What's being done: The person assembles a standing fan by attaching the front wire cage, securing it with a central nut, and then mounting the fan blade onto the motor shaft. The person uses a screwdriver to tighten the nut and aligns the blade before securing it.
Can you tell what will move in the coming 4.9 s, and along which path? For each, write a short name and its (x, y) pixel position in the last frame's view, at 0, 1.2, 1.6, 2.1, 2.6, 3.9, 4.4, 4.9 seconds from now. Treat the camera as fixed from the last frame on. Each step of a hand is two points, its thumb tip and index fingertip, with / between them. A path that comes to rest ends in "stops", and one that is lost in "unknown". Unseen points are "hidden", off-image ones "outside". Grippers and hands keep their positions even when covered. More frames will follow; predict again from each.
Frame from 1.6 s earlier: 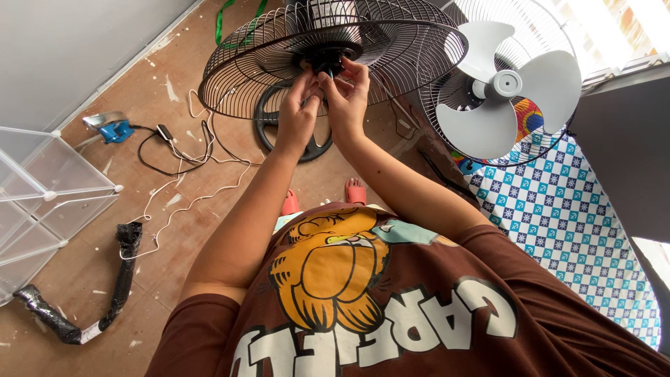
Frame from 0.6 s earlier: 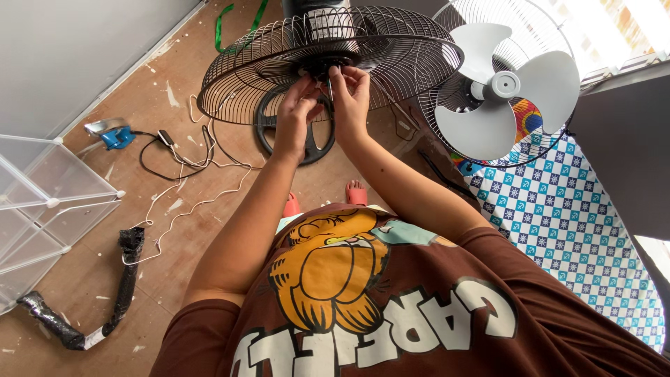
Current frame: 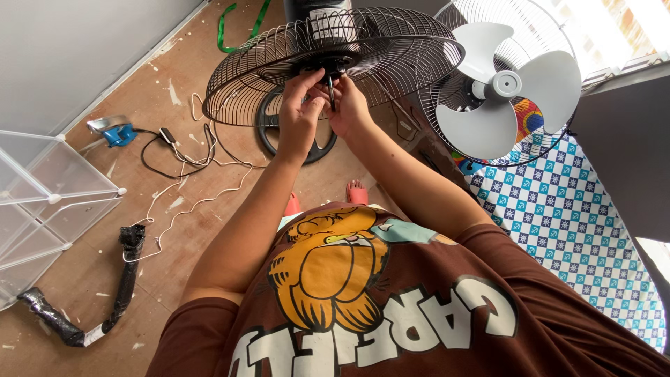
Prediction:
left hand: (320, 102)/(324, 75) (316, 97)/(310, 68) (318, 98)/(306, 64) (314, 97)/(302, 66) (316, 92)/(316, 70) (314, 98)/(309, 63) (313, 104)/(302, 72) (310, 102)/(321, 78)
right hand: (346, 73)/(330, 78) (337, 62)/(320, 70) (331, 66)/(336, 58) (331, 78)/(322, 64) (338, 66)/(327, 75) (335, 60)/(319, 73) (319, 73)/(333, 60) (322, 67)/(340, 62)

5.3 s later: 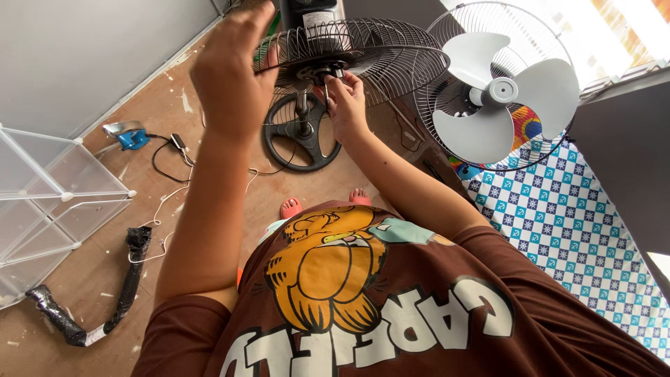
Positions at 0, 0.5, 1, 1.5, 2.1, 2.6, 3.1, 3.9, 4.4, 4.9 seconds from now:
left hand: (280, 42)/outside (249, 38)/(266, 14) (247, 29)/(267, 4) (251, 27)/outside (250, 25)/outside (252, 24)/outside (249, 22)/outside (253, 21)/outside stops
right hand: (329, 77)/(341, 72) (329, 76)/(340, 72) (326, 75)/(333, 72) (335, 64)/(331, 74) (336, 63)/(324, 68) (338, 67)/(313, 75) (336, 62)/(319, 67) (344, 59)/(319, 70) (311, 73)/(338, 65) (316, 82)/(322, 63)

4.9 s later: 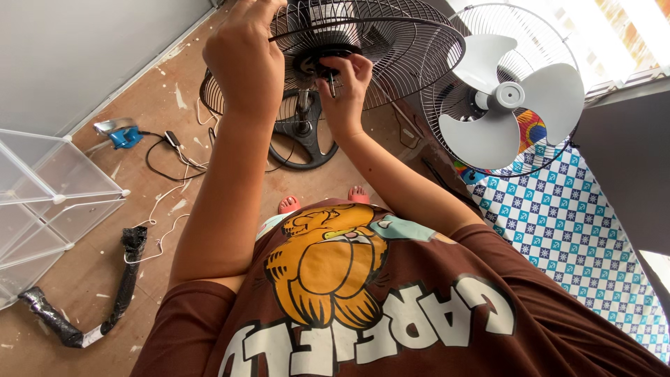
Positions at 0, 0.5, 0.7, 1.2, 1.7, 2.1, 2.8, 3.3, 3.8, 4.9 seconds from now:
right hand: (320, 82)/(326, 62) (326, 72)/(334, 62) (334, 69)/(341, 66) (340, 61)/(330, 72) (344, 70)/(327, 81) (349, 61)/(328, 75) (347, 62)/(328, 67) (314, 75)/(342, 62) (319, 80)/(335, 69) (348, 60)/(330, 73)

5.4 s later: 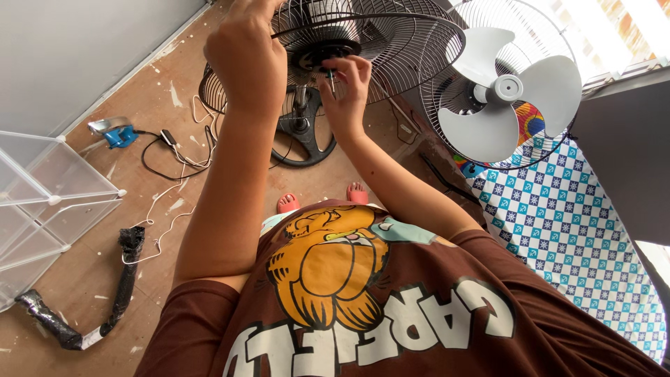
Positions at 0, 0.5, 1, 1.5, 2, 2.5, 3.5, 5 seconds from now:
black wire rear fan cage: (332, 52) (342, 48) (348, 47) (355, 46) (353, 42) (354, 43) (351, 43) (349, 46)
left hand: (260, 26)/outside (273, 34)/outside (275, 38)/outside (281, 32)/outside stops
right hand: (320, 79)/(329, 63) (342, 61)/(335, 72) (322, 79)/(346, 66) (326, 78)/(353, 61) (324, 76)/(349, 59) (325, 75)/(342, 57) (358, 67)/(320, 81) (317, 73)/(347, 61)

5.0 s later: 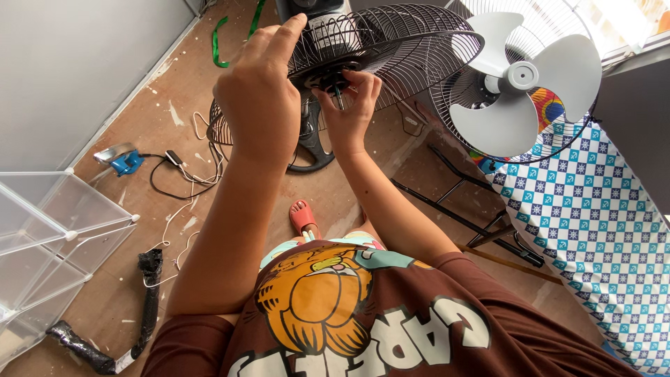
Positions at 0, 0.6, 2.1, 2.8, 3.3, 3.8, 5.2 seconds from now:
right hand: (316, 89)/(345, 74) (334, 73)/(347, 80) (308, 105)/(309, 98) (352, 78)/(350, 83) (308, 118)/(306, 115) (362, 77)/(321, 88) (332, 83)/(346, 76)

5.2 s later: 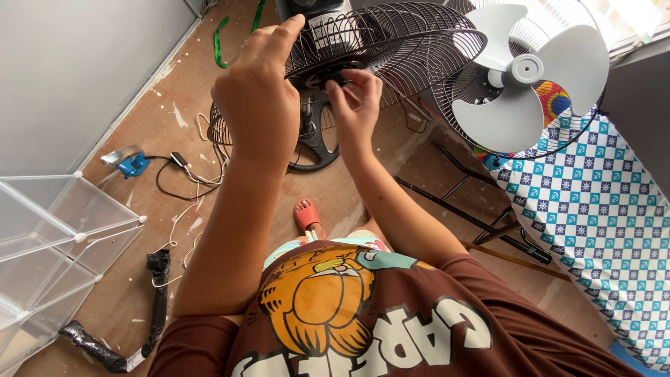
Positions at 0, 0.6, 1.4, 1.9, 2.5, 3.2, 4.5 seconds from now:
right hand: (329, 83)/(342, 75) (369, 74)/(349, 80) (301, 122)/(297, 114) (362, 77)/(331, 91) (323, 92)/(348, 76) (349, 72)/(336, 78) (324, 94)/(334, 88)

